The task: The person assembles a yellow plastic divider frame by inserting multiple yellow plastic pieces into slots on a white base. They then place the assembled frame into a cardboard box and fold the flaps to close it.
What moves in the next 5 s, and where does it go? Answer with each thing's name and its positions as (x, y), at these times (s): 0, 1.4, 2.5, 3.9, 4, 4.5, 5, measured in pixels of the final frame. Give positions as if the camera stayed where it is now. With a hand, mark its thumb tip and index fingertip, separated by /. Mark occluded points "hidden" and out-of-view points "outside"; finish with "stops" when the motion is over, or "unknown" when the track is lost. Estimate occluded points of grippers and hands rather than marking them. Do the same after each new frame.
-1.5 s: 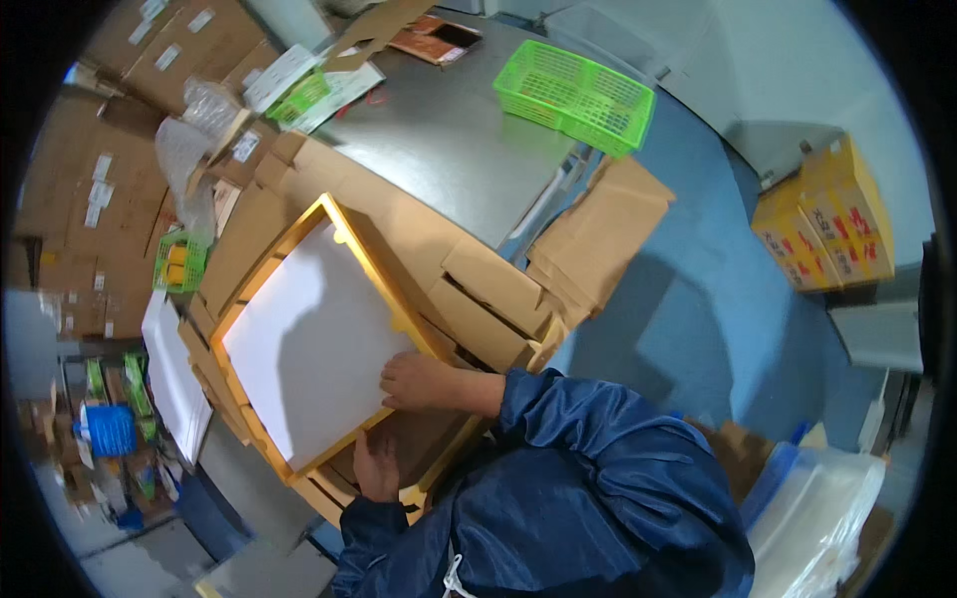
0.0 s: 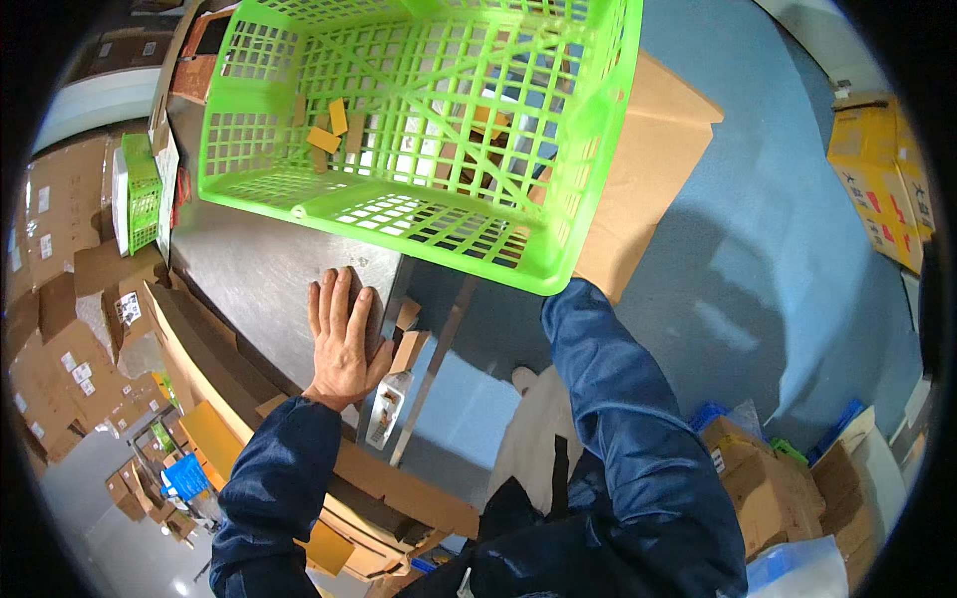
white plastic basket of yellow strips: (481, 149) hidden (521, 223) (545, 281) (543, 284) (550, 274) (562, 253)
left hand: (386, 339)/(367, 286) (399, 354)/(393, 296) (396, 343)/(385, 288) (349, 350)/(321, 297) (346, 354)/(315, 302) (331, 366)/(298, 318) (326, 367)/(300, 323)
right hand: (497, 244)/(500, 236) (487, 222)/(485, 220) (530, 247)/(530, 243) (640, 322)/(647, 318) (633, 325)/(640, 320) (579, 315)/(578, 297) (575, 311)/(573, 288)

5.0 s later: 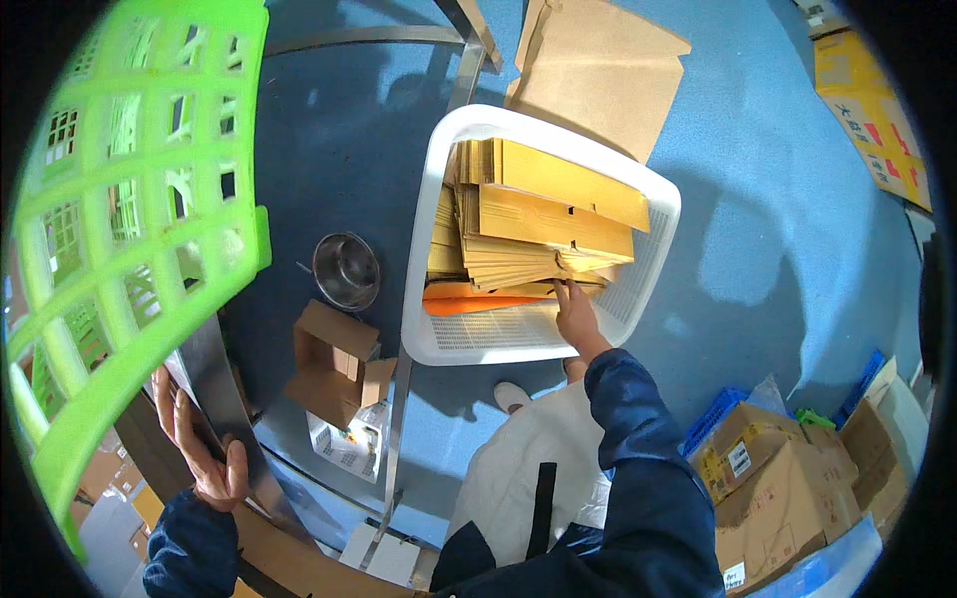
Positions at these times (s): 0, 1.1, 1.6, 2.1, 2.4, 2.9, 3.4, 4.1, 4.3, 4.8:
white plastic basket of yellow strips: (538, 239) (498, 519) stops
wide yellow divider strip with two slots: hidden (550, 266) (555, 258) (559, 292) (575, 393) outside outside outside outside outside
yellow notched divider strip: hidden hidden (551, 185) (573, 207) (637, 313) (413, 398) (191, 369) stops
yellow notched divider strip: hidden hidden hidden hidden hidden (414, 440) (194, 423) stops
left hand: (230, 440)/(177, 390) (254, 419)/(210, 375) (254, 444)/(205, 396) (250, 438)/(205, 389) (259, 413)/(214, 365) outside outside outside outside outside
right hand: (565, 306)/(559, 279) (603, 242)/(604, 238) (551, 218)/(556, 167) (560, 239)/(576, 193) (617, 336)/(640, 297) (400, 542)/(420, 415) outside/(159, 574) outside outside outside

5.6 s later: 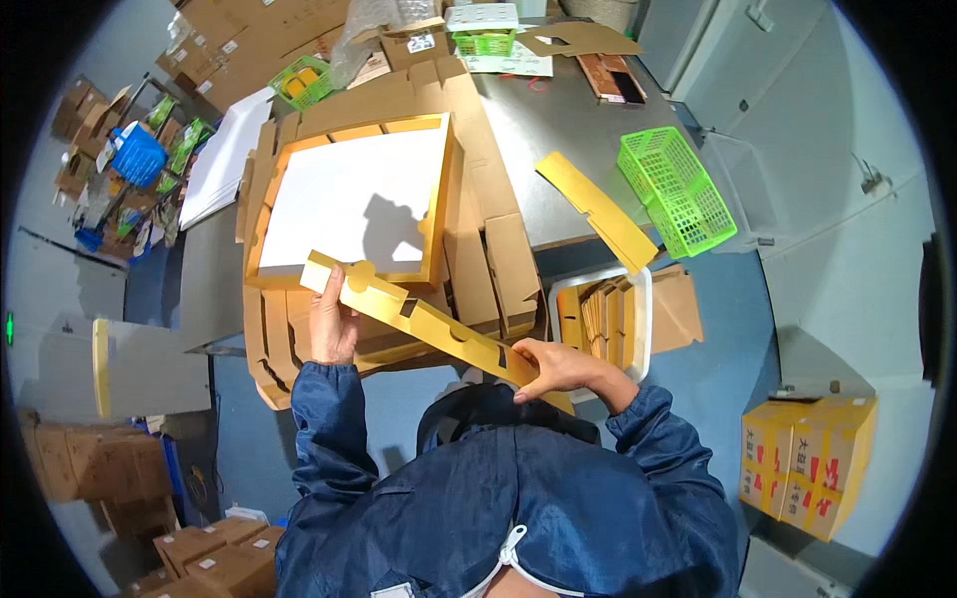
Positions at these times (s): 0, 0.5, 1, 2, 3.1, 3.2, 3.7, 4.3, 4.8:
yellow tray frame with white base: (356, 202) (356, 202) (356, 202) (356, 202) (365, 218) (371, 216) (376, 218) (380, 232) (364, 234)
wide yellow divider strip with two slots: (434, 326) (402, 309) (378, 309) (293, 291) (306, 183) (314, 187) (326, 195) (318, 192) (322, 204)
left hand: (335, 268)/(342, 266) (436, 320)/(445, 301) (473, 334)/(479, 321) (276, 337)/(248, 296) (278, 233)/(271, 232) (285, 241)/(280, 243) (292, 262)/(286, 264) (283, 276)/(278, 275) (413, 199)/(405, 187)
right hand: (516, 396)/(515, 353) (491, 378)/(491, 349) (497, 341)/(504, 327) (468, 267)/(468, 255) (302, 206)/(303, 199) (302, 212)/(305, 205) (304, 230)/(313, 223) (284, 241)/(283, 231) (437, 244)/(459, 223)

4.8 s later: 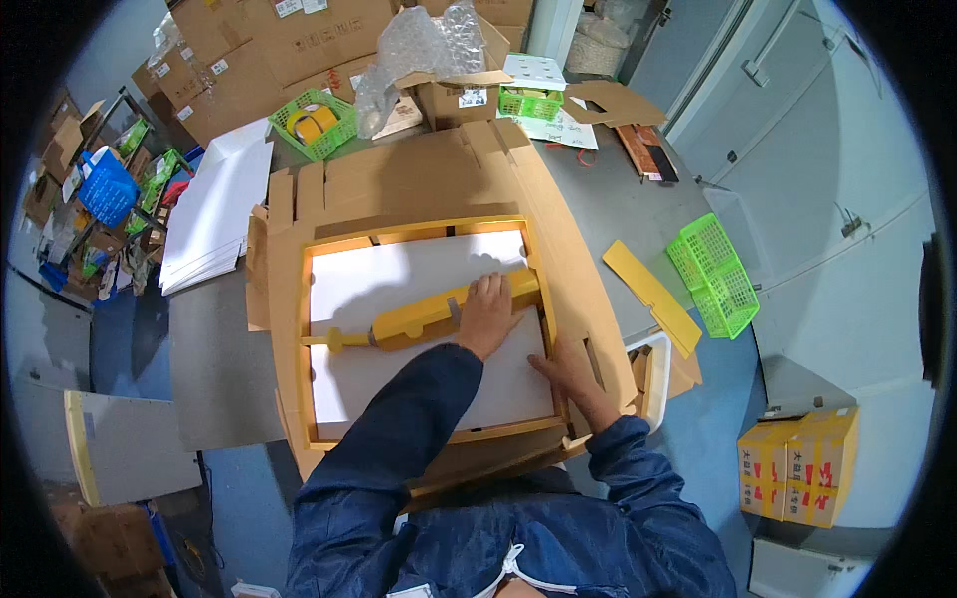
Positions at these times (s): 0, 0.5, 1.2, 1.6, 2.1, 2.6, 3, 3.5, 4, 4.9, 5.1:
yellow tray frame with white base: (429, 332) (425, 342) (440, 331) (439, 325) (436, 326) (419, 361) (440, 363) (451, 358) stops
wide yellow divider strip with two slots: (423, 320) (432, 330) (440, 317) (436, 315) (462, 359) stops
yellow notched divider strip: (653, 296) (653, 296) (653, 296) (653, 296) (654, 290) (642, 299) (649, 275) (606, 357) (566, 375) (486, 406) (468, 407)
left hand: (514, 308)/(505, 294) (520, 323)/(519, 319) (538, 283)/(534, 279) (480, 298)/(466, 262) (351, 419)/(326, 395) (489, 473)/(487, 471) (531, 461)/(530, 451) (557, 369)/(546, 353) (511, 389)/(499, 369) (408, 389)/(429, 363) (408, 388)/(424, 364)
right hand: (535, 354)/(552, 329) (539, 363)/(556, 346) (561, 315)/(567, 290) (551, 296)/(556, 254) (645, 304)/(654, 285) (644, 330)/(657, 302) (658, 307)/(673, 276) (587, 396)/(591, 324) (534, 409)/(539, 350) (547, 449)/(528, 376) (540, 448)/(529, 398)

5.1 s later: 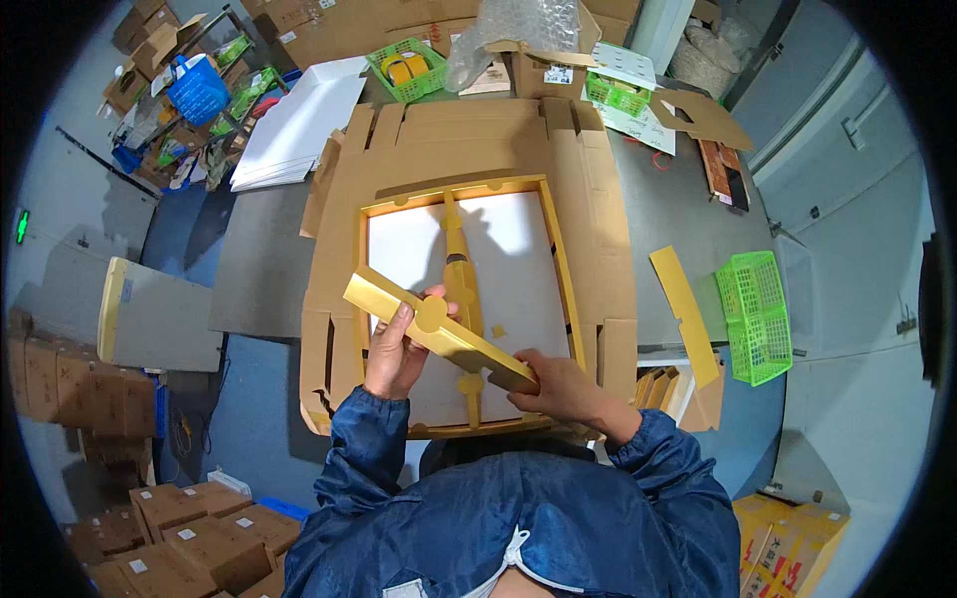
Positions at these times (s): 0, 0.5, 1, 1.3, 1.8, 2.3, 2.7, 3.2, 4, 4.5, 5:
yellow notched divider strip: (456, 342) (456, 343) (500, 273) (512, 292) (596, 218) (650, 277) (668, 323) (651, 361) (480, 365) (452, 266) (453, 264)
left hand: (402, 302)/(426, 289) (375, 306)/(401, 287) (562, 344)/(574, 329) (555, 341)/(565, 330) (504, 325)/(506, 312) (522, 325)/(518, 320) (746, 306)/(753, 280) (555, 335)/(574, 301) (423, 381)/(418, 367) (387, 308)/(376, 301) (389, 310)/(377, 307)
right hand: (510, 406)/(520, 356) (549, 381)/(554, 373) (593, 346)/(594, 337) (588, 358)/(591, 345) (638, 343)/(642, 327) (650, 371)/(656, 364) (658, 405)/(666, 400) (677, 422)/(678, 406) (444, 369)/(445, 364) (408, 277)/(416, 272) (408, 279)/(414, 274)

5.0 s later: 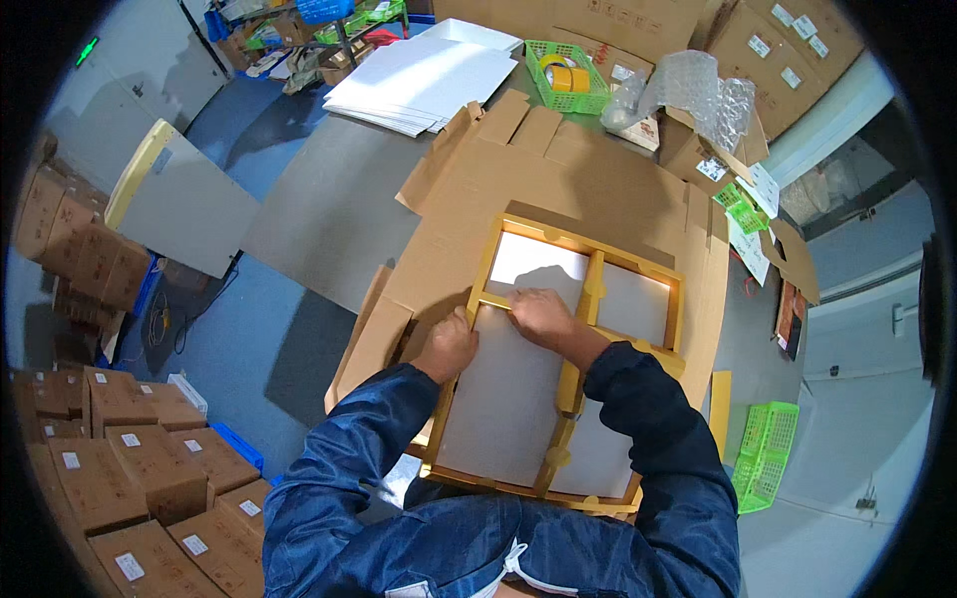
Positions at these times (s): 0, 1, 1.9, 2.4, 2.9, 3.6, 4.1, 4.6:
yellow tray frame with white base: (553, 363) (555, 369) (565, 372) (565, 372) (565, 372) (563, 368) (565, 364) (605, 356)
wide yellow divider strip with two slots: (571, 381) (571, 381) (571, 381) (568, 343) (574, 339) (575, 349) stops
yellow notched divider strip: (583, 330) (581, 334) (584, 328) (577, 317) (580, 318) (586, 326) (569, 326) (606, 312)
left hand: (474, 332)/(462, 323) (474, 335)/(462, 324) (576, 348)/(569, 329) (568, 337)/(560, 331) (578, 343)/(570, 328) (652, 361)/(656, 340) (628, 350)/(626, 343) (631, 330)/(648, 301)
right hand: (512, 311)/(518, 307) (500, 309)/(501, 306) (595, 339)/(604, 337) (595, 330)/(605, 330) (596, 336)/(600, 342) (646, 390)/(666, 369) (635, 397)/(641, 396) (678, 346)/(689, 331)

